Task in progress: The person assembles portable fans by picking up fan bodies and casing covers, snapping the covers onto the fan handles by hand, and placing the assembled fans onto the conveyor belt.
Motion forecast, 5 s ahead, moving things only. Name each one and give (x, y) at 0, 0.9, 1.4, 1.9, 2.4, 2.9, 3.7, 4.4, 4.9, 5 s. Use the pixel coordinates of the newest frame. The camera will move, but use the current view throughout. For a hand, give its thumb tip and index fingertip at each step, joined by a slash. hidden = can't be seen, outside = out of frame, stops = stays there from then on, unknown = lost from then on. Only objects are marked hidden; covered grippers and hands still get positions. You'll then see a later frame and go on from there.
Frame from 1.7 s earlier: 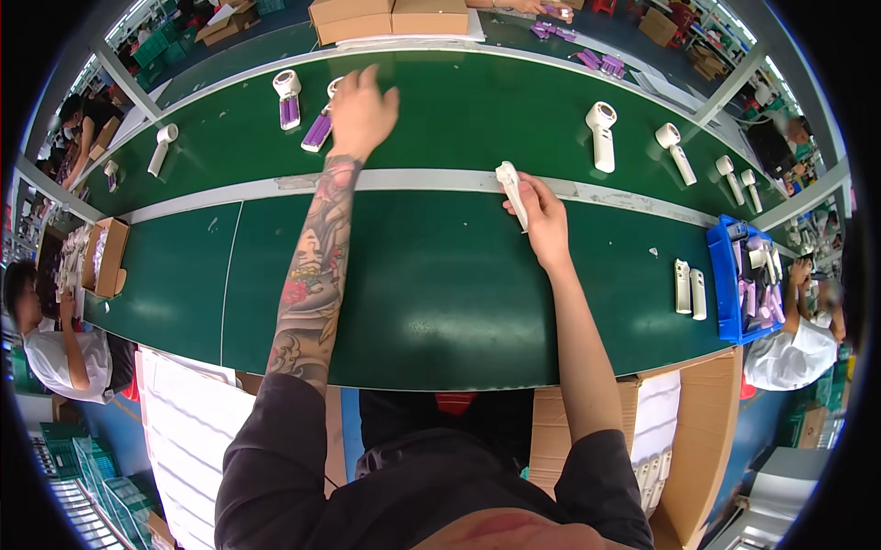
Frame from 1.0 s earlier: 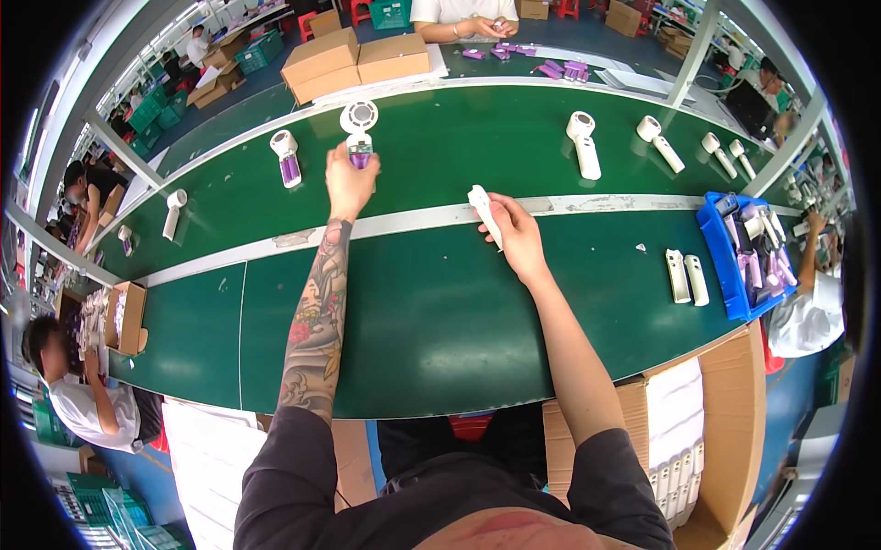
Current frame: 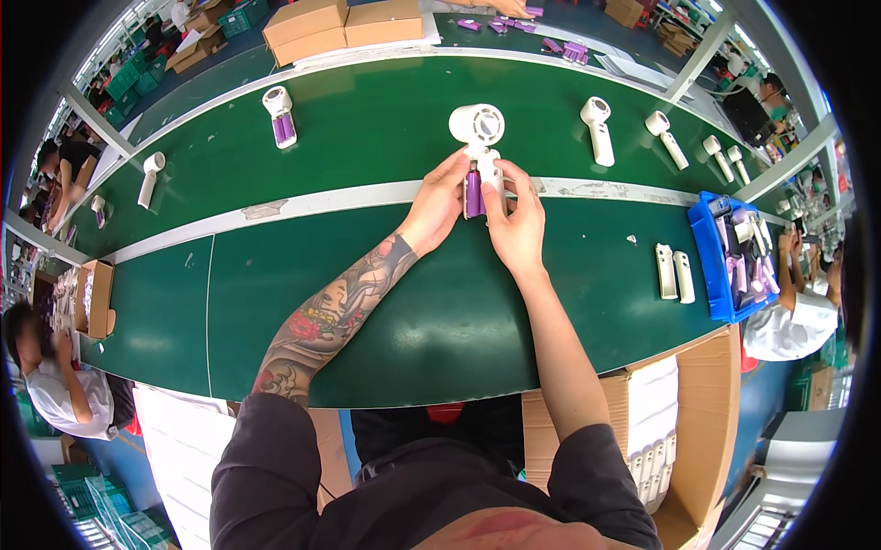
white portable fan body: (476, 155) (479, 158) (482, 158) (483, 162) (469, 161) (513, 165) (523, 164) (621, 135) stops
white handle casing cover: (491, 179) (473, 184) (477, 185) (491, 185) (478, 183) (512, 183) (517, 184) (629, 150) stops
white portable fan body: (281, 117) (281, 117) (281, 117) (281, 117) (281, 117) (281, 117) (281, 117) (281, 117) (400, 84) (403, 84)
white handle casing cover: (666, 271) (666, 271) (666, 271) (666, 271) (666, 271) (666, 271) (666, 271) (666, 271) (654, 251) (654, 249)
left hand: (463, 160)/(480, 152) (491, 180)/(494, 157) (493, 182)/(495, 157) (492, 190)/(493, 157) (490, 200)/(487, 163) (511, 222)/(511, 171) (515, 222)/(521, 167) (420, 139)/(404, 110) (401, 119)/(396, 99) (405, 119)/(400, 101)
right hand: (489, 192)/(497, 166) (480, 206)/(490, 166) (484, 207)/(493, 167) (489, 213)/(498, 172) (482, 214)/(487, 170) (524, 187)/(499, 178) (528, 177)/(504, 180) (570, 182)/(569, 171) (655, 252)/(659, 235) (650, 261)/(653, 244)

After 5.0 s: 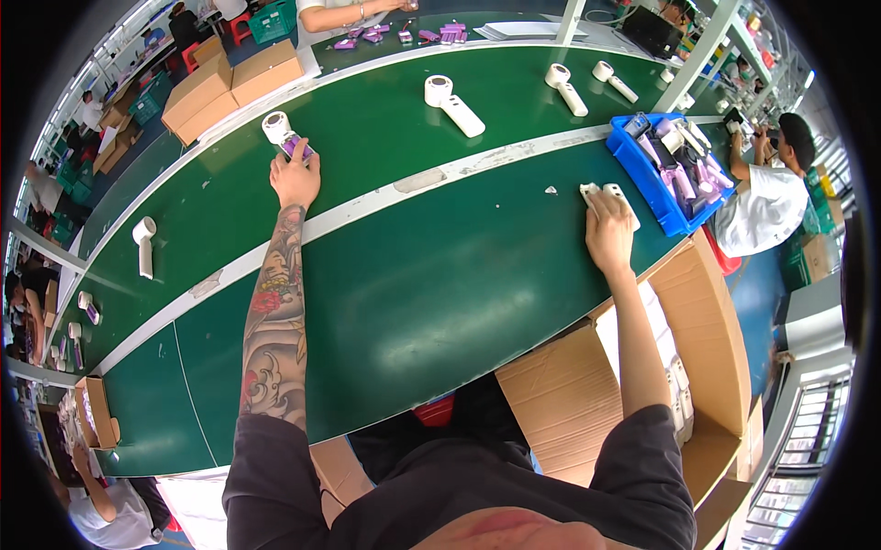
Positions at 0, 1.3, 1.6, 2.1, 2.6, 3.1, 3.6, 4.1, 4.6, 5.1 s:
white portable fan body: (285, 137) (327, 147) (315, 176) (335, 202) (333, 203) (364, 189) (353, 191) (342, 196) (388, 182) (481, 103)
white handle casing cover: (592, 199) (432, 183) (426, 186) (391, 203) (375, 211) (393, 203) (380, 204) (372, 205) (399, 199) (492, 116)
left hand: (319, 156)/(309, 141) (337, 154)/(337, 150) (334, 156)/(351, 150) (368, 181)/(383, 165) (384, 186)/(392, 166) (407, 200)/(399, 168) (420, 211)/(402, 185) (415, 204)/(397, 171) (377, 184)/(398, 182) (347, 192)/(347, 178)
right hand: (594, 211)/(592, 194) (423, 198)/(434, 170) (426, 193)/(430, 164) (410, 208)/(412, 176) (405, 218)/(402, 179) (410, 223)/(410, 186) (415, 224)/(404, 197) (417, 205)/(410, 174) (433, 187)/(416, 191) (559, 176)/(558, 149)

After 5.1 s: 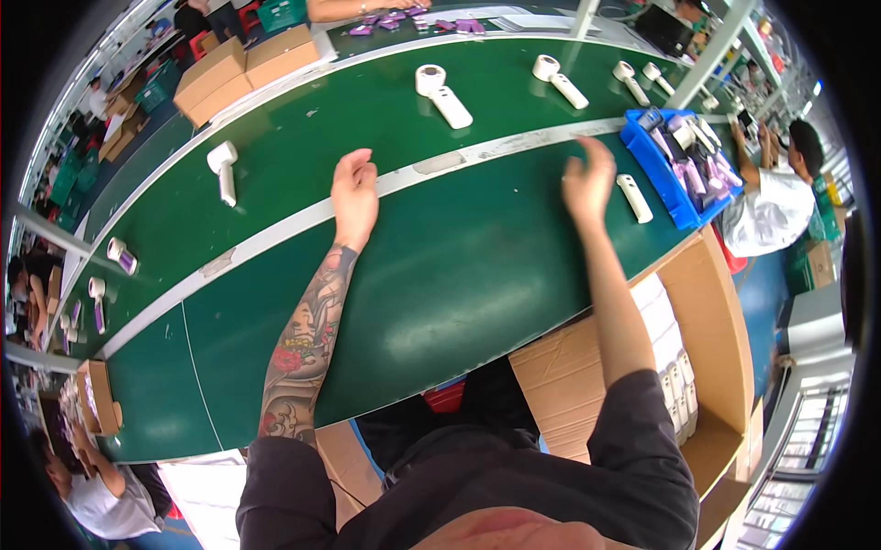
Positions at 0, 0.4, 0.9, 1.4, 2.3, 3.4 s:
white portable fan body: (224, 172) (224, 172) (257, 153) (302, 131) (431, 141) (410, 149)
white handle casing cover: (635, 198) (567, 171) (442, 181) (438, 176) (445, 163) (428, 166)
left hand: (369, 169)/(369, 156) (375, 163)/(356, 140) (264, 174)/(243, 170) (310, 149)/(300, 148) (411, 158)/(422, 143) (438, 174)/(431, 152)
right hand: (578, 167)/(578, 140) (569, 181)/(571, 160) (434, 192)/(434, 170) (432, 190)/(429, 168) (435, 179)/(439, 149) (431, 192)/(434, 169)

